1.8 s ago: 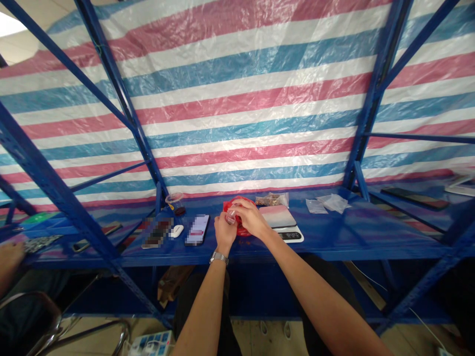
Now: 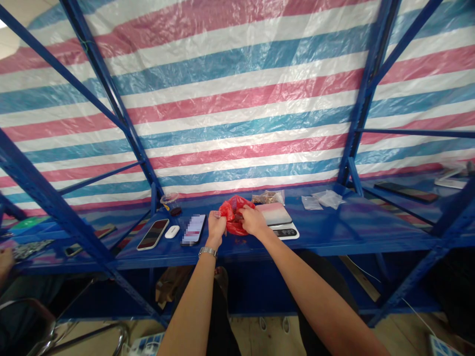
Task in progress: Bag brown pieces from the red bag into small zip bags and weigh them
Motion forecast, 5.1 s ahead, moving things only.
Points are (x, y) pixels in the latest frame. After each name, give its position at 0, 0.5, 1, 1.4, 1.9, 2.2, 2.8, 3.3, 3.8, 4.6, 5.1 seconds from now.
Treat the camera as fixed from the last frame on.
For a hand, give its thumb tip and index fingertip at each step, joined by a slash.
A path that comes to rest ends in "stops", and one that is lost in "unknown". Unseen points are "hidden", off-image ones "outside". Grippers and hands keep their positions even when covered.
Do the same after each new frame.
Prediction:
small clear zip bag of brown pieces: hidden (223, 222) (223, 219) (224, 216) (228, 218) (228, 218) (219, 218) (211, 217) (223, 224) (226, 227) (227, 229)
small clear plastic scoop cup: (238, 217) (238, 217) (239, 209) (236, 205) (230, 212) (230, 211) (241, 217) (237, 216) stops
right hand: (242, 220)/(238, 216) (241, 221)/(235, 218) (240, 211)/(236, 207) (238, 208)/(234, 202) (236, 213)/(225, 209) (237, 212)/(225, 207) (247, 220)/(240, 216) (238, 221)/(241, 215) (243, 218)/(238, 212) (242, 222)/(237, 217) (241, 221)/(236, 217)

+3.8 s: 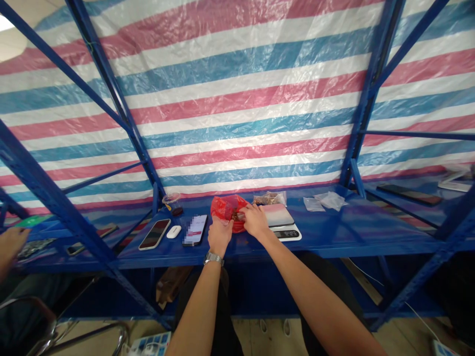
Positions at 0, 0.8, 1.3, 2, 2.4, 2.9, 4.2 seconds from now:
right hand: (245, 219)/(239, 213) (244, 223)/(239, 217) (242, 222)/(237, 217) (240, 211)/(234, 204) (237, 214)/(227, 209) (246, 215)/(237, 208) (242, 217)/(235, 216)

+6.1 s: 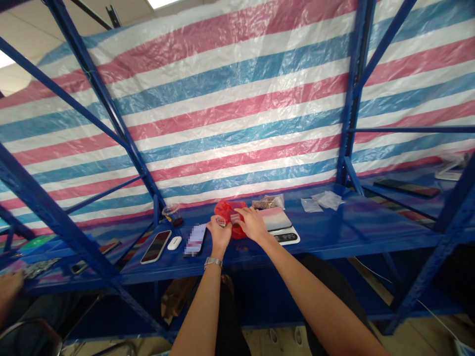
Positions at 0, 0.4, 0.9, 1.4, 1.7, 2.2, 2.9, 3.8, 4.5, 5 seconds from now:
small clear zip bag of brown pieces: (220, 222) (224, 222) (264, 216) (272, 217) (272, 217) (272, 217) (272, 218) (239, 222) (241, 223) (255, 217)
left hand: (230, 225)/(223, 220) (230, 221)/(224, 215) (236, 222)/(227, 208) (233, 224)/(232, 215) (235, 223)/(235, 216) (238, 223)/(241, 217) (248, 221)/(253, 218) (241, 216)/(246, 219) (240, 218)/(243, 215) (248, 218)/(242, 205)
right hand: (237, 219)/(234, 210) (230, 219)/(226, 218) (272, 205)/(266, 204) (288, 205)/(282, 202) (291, 205)/(284, 203) (286, 207)/(282, 208) (280, 209)/(280, 210) (238, 217)/(233, 214) (239, 216)/(236, 212) (259, 203)/(258, 203)

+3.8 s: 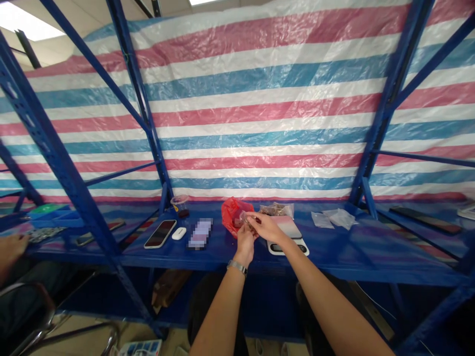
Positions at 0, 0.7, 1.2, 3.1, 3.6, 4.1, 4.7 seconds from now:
small clear zip bag of brown pieces: (249, 223) (250, 224) (267, 221) hidden hidden (278, 227) (280, 226)
left hand: (251, 218)/(255, 222) (249, 220)/(251, 217) (260, 221)/(253, 207) (256, 222)/(259, 218) (256, 222)/(261, 220) (262, 223)/(266, 220) (266, 218)/(270, 212)
right hand: (248, 218)/(243, 215) (250, 217)/(246, 213) (272, 208)/(270, 208) unknown

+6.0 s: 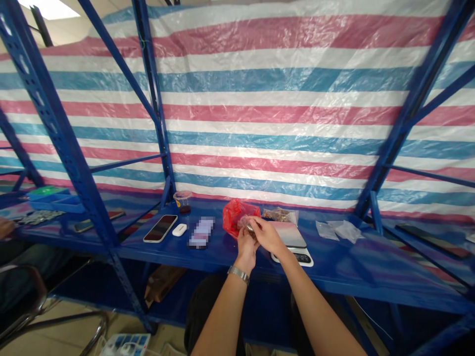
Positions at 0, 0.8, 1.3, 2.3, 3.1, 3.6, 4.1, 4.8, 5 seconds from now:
small clear zip bag of brown pieces: (249, 226) (261, 224) (284, 231) (284, 231) (284, 231) (287, 223) (286, 218) (281, 219) (275, 223)
right hand: (250, 220)/(245, 220) (266, 215)/(263, 211) (297, 224)/(294, 222) (317, 222)/(310, 222) (301, 219)/(296, 220) (292, 210)/(286, 210) (297, 216)/(296, 219) (289, 215)/(288, 219) (277, 212)/(275, 213)

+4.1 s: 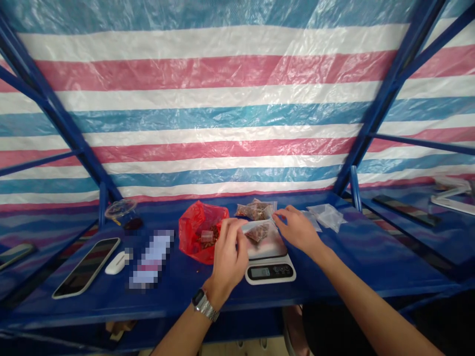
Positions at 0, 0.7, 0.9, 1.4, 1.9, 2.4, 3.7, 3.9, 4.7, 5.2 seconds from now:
small clear zip bag of brown pieces: (258, 233) (252, 233) (242, 247) (217, 250) (215, 248) (246, 243) (262, 249) (262, 249) (260, 245) (259, 244)
left hand: (238, 233)/(248, 224) (226, 236)/(231, 229) (232, 240)/(234, 234) (213, 240)/(221, 244) (213, 239)/(220, 238) (234, 241)/(237, 223) (232, 234)/(242, 225) (235, 233)/(245, 225) (251, 226)/(251, 220) (256, 225)/(251, 216)
right hand: (274, 215)/(273, 217) (263, 222)/(262, 225) (245, 225)/(243, 226) (210, 229)/(205, 226) (213, 229)/(210, 227) (253, 228)/(252, 223) (284, 223)/(275, 219) (279, 222)/(273, 220) (264, 226)/(262, 221) (262, 227)/(260, 212)

